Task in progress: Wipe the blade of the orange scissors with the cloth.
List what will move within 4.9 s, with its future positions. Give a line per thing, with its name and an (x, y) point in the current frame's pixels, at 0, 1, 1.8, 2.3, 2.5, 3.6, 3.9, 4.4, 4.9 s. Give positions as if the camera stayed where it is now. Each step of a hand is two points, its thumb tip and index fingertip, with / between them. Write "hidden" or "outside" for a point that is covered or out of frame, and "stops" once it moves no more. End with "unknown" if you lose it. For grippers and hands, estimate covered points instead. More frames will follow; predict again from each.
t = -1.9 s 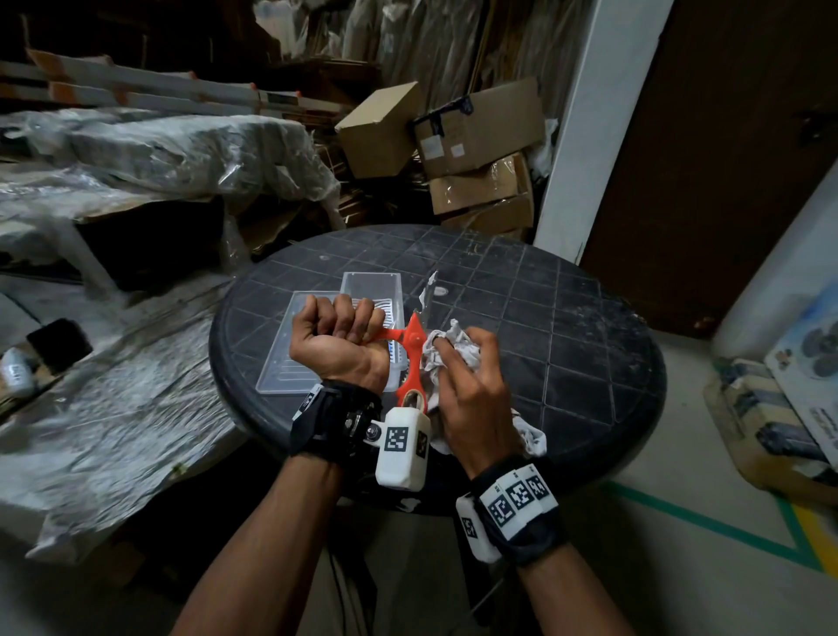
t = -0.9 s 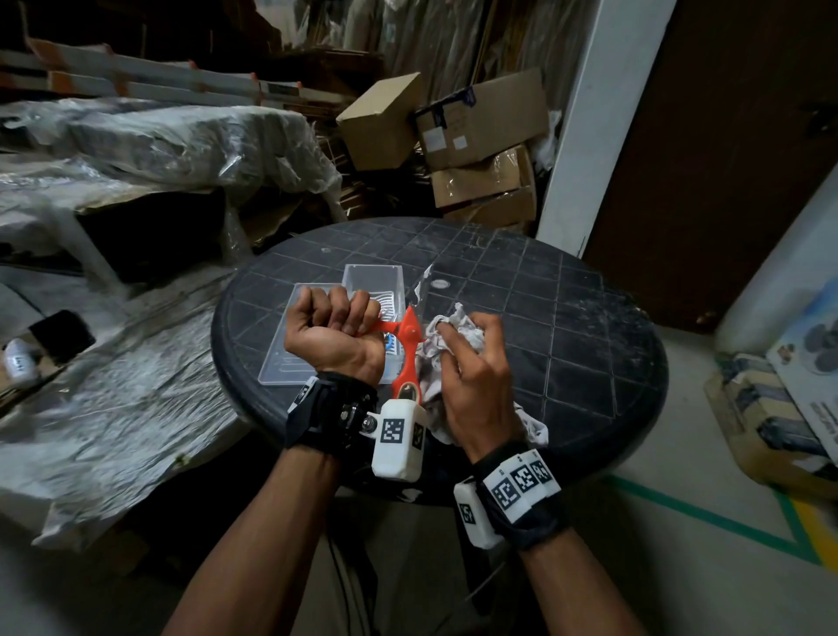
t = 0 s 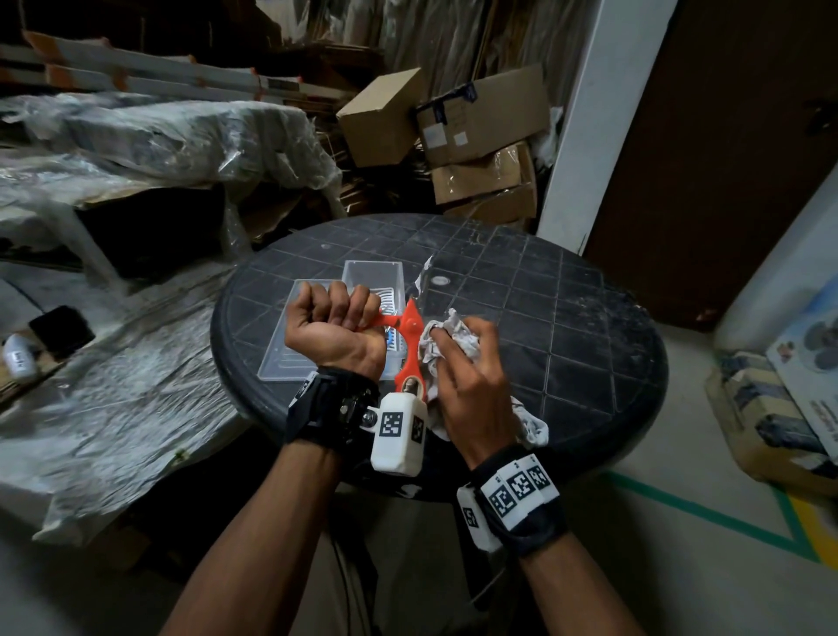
white cloth: (441, 349) (449, 352) (459, 370) (457, 371) (450, 357) (448, 355) (461, 373) (451, 362) (450, 348)
right hand: (444, 356)/(437, 329) (464, 345)/(455, 321) (489, 344)/(480, 319) (486, 335)/(471, 319) (467, 337)/(456, 313) (459, 356)/(449, 333) (485, 357)/(479, 331) (474, 372)/(465, 335) (446, 367)/(441, 333)

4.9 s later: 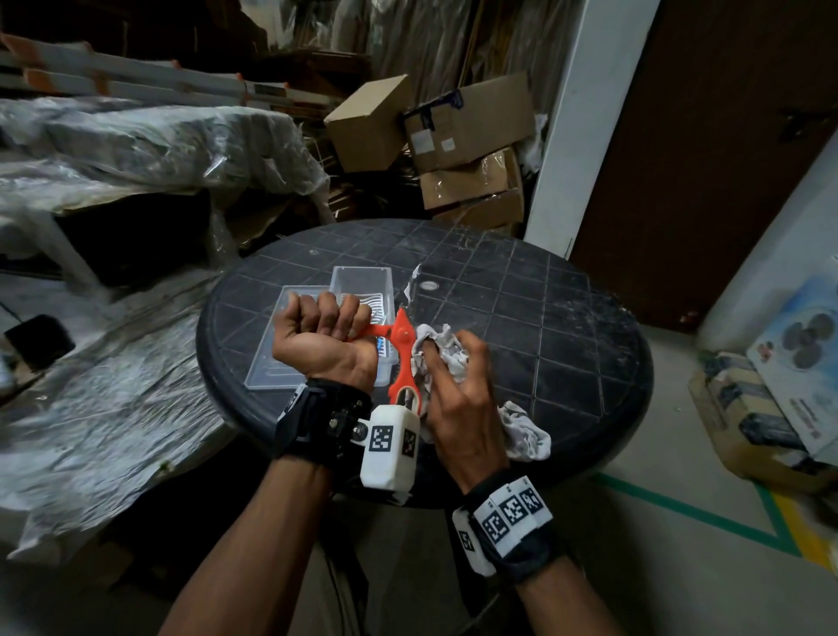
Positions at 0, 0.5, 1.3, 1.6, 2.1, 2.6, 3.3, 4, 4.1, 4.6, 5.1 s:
orange scissors: (402, 334) (400, 342) (406, 345) (405, 350) (403, 356) (400, 350) (395, 349) (404, 352) (402, 355) (402, 333) (433, 327)
white cloth: (440, 354) (450, 374) (440, 367) (442, 376) (438, 388) (439, 390) (460, 387) (455, 402) (452, 405) (439, 415) (451, 408)
left hand: (306, 297)/(311, 333) (307, 304)/(313, 340) (315, 305)/(319, 339) (318, 309)/(320, 343) (314, 316)/(320, 352) (308, 311)/(315, 348) (302, 312)/(311, 347) (338, 283)/(328, 317) (347, 277)/(334, 311) (325, 275)/(325, 311) (334, 275)/(351, 310)
right hand: (436, 372)/(431, 339) (484, 351)/(479, 320) (425, 354)/(437, 331) (427, 355)/(429, 346) (446, 353)/(451, 345) (453, 346)/(459, 341) (492, 336)/(496, 337) (472, 342)/(475, 335) (463, 346)/(468, 334) (434, 366)/(440, 360) (432, 344)/(428, 355)

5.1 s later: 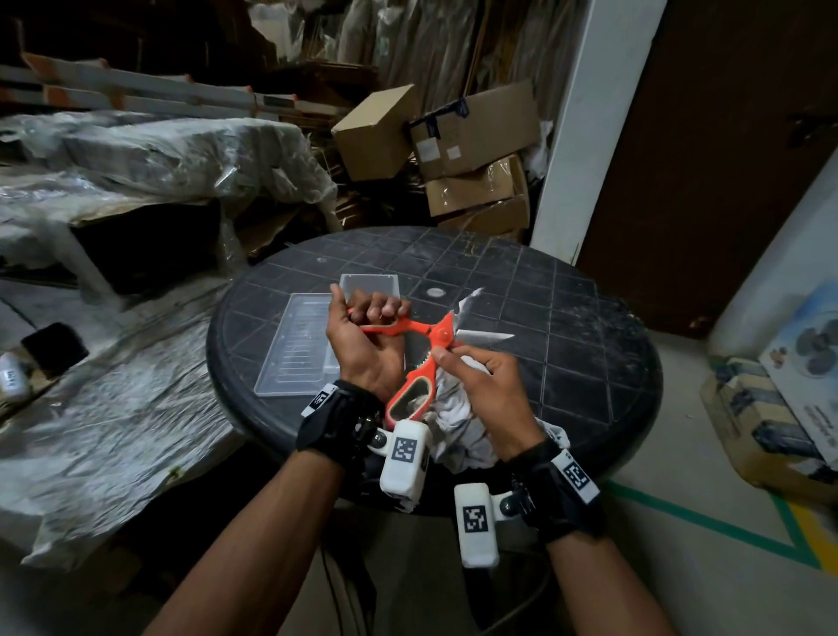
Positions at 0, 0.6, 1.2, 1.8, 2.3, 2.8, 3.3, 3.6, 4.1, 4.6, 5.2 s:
orange scissors: (440, 334) (466, 318) (445, 334) (436, 332) (403, 322) (385, 323) (378, 324) (378, 328) (387, 330) (395, 328) (404, 331)
white cloth: (458, 416) (455, 397) (448, 409) (448, 407) (454, 417) (454, 416) (447, 421) (447, 422) (456, 404) (473, 399) (458, 391)
left hand: (342, 284)/(359, 318) (382, 322)/(404, 325) (369, 308)/(361, 354) (336, 312)/(353, 350) (303, 308)/(321, 345) (286, 308)/(302, 346) (280, 311)/(296, 349) (282, 314)/(294, 351) (294, 314)/(308, 351) (300, 310)/(314, 348) (314, 308)/(327, 346)
right hand: (438, 352)/(435, 362) (457, 328)/(453, 335) (447, 345)/(443, 364) (450, 334)/(446, 363) (454, 364)/(455, 364) (466, 363)/(462, 352) (455, 360)/(468, 378) (466, 350)/(472, 386) (474, 327)/(474, 353) (504, 333)/(510, 318) (464, 330)/(484, 312)

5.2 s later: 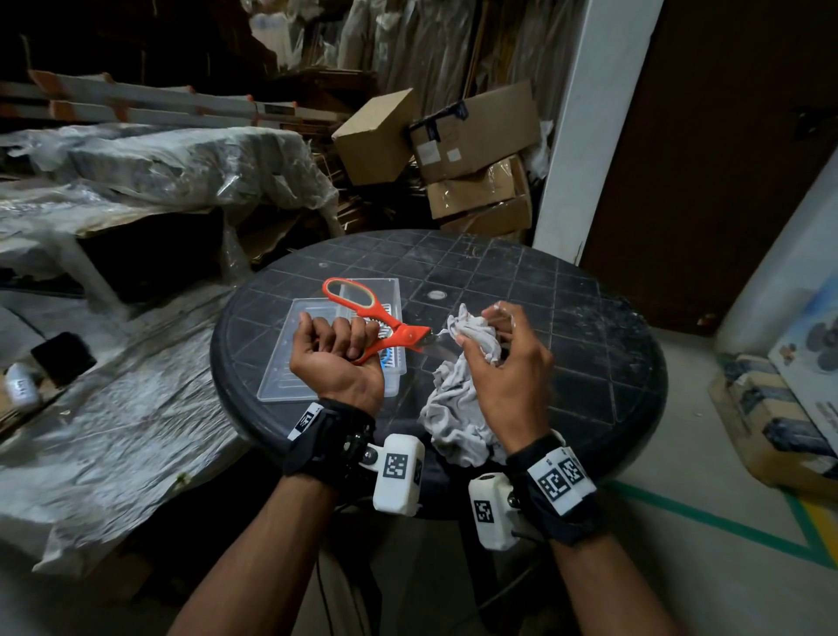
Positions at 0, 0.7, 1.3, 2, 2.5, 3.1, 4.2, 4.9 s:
orange scissors: (403, 334) (406, 339) (412, 344) (405, 342) (410, 348) (411, 345) (392, 337) (385, 318)
white cloth: (458, 393) (449, 401) (451, 404) (457, 397) (451, 406) (449, 411) (471, 401) (442, 414)
left hand: (313, 314)/(326, 351) (314, 314)/(326, 354) (324, 319)/(332, 363) (319, 318)/(326, 361) (325, 321)/(333, 364) (325, 318)/(333, 359) (306, 323)/(315, 358) (294, 314)/(307, 346)
right hand: (462, 333)/(482, 314) (443, 346)/(453, 322) (458, 334)/(464, 324) (470, 324)/(480, 315) (457, 337)/(461, 326) (441, 345)/(457, 337) (487, 332)/(505, 318) (432, 367)/(439, 350)

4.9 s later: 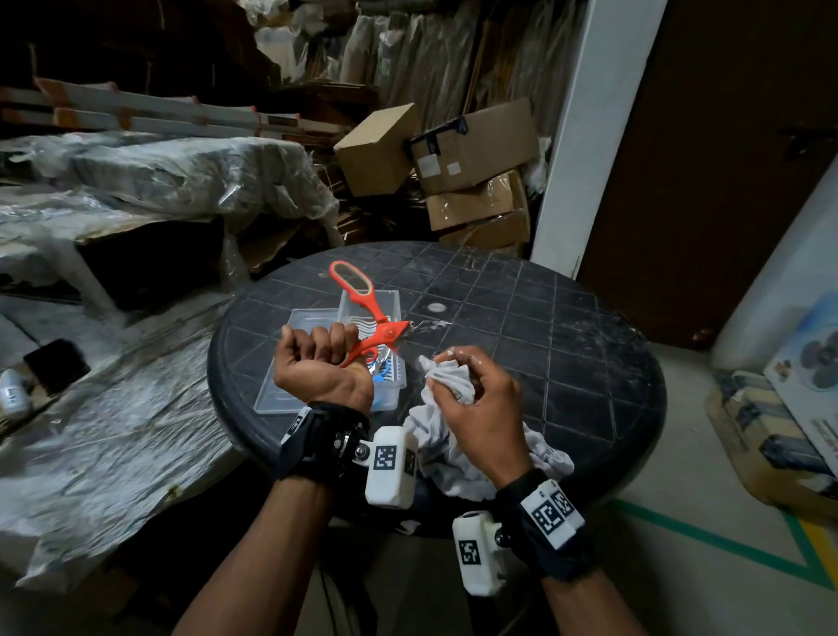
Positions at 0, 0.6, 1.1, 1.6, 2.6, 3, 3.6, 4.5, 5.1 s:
orange scissors: (386, 332) (391, 336) (411, 352) (412, 357) (413, 356) (408, 364) (407, 359) (416, 359) (421, 357)
white cloth: (443, 430) (465, 429) (444, 425) (450, 426) (439, 425) (445, 434) stops
left hand: (295, 326)/(307, 359) (299, 320)/(304, 356) (319, 323)/(324, 365) (322, 328)/(327, 372) (323, 329)/(331, 372) (317, 333)/(324, 376) (313, 334)/(320, 375) (321, 335)/(330, 374) (326, 335)/(334, 376)
right hand: (434, 382)/(440, 365) (469, 361)/(484, 348) (439, 366)/(446, 348) (456, 364)/(468, 339) (443, 368)/(440, 363) (436, 381)/(435, 371) (445, 380)/(457, 356) (452, 378)/(455, 360) (450, 392)/(452, 370)

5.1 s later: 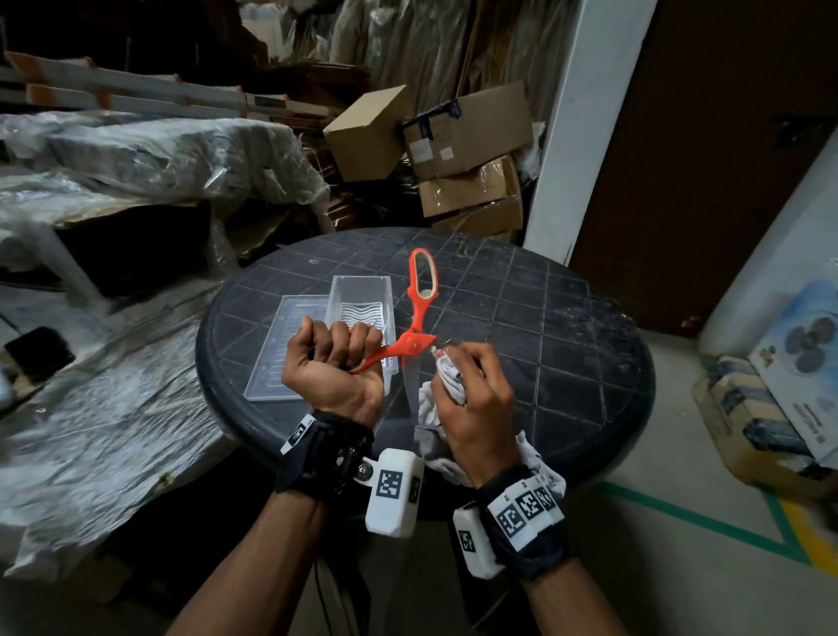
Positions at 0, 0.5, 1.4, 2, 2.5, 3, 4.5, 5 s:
orange scissors: (412, 342) (413, 346) (416, 347) (418, 345) (418, 345) (416, 345) (416, 362) (418, 364)
white cloth: (439, 413) (441, 418) (452, 415) (450, 417) (454, 417) (456, 418) (464, 426) (467, 428)
right hand: (442, 377)/(445, 354) (452, 373)/(456, 353) (467, 348)/(470, 339) (461, 353)/(463, 346) (468, 348)/(473, 343) (471, 349)/(471, 345) (471, 355)/(465, 361) (476, 357)/(467, 365)

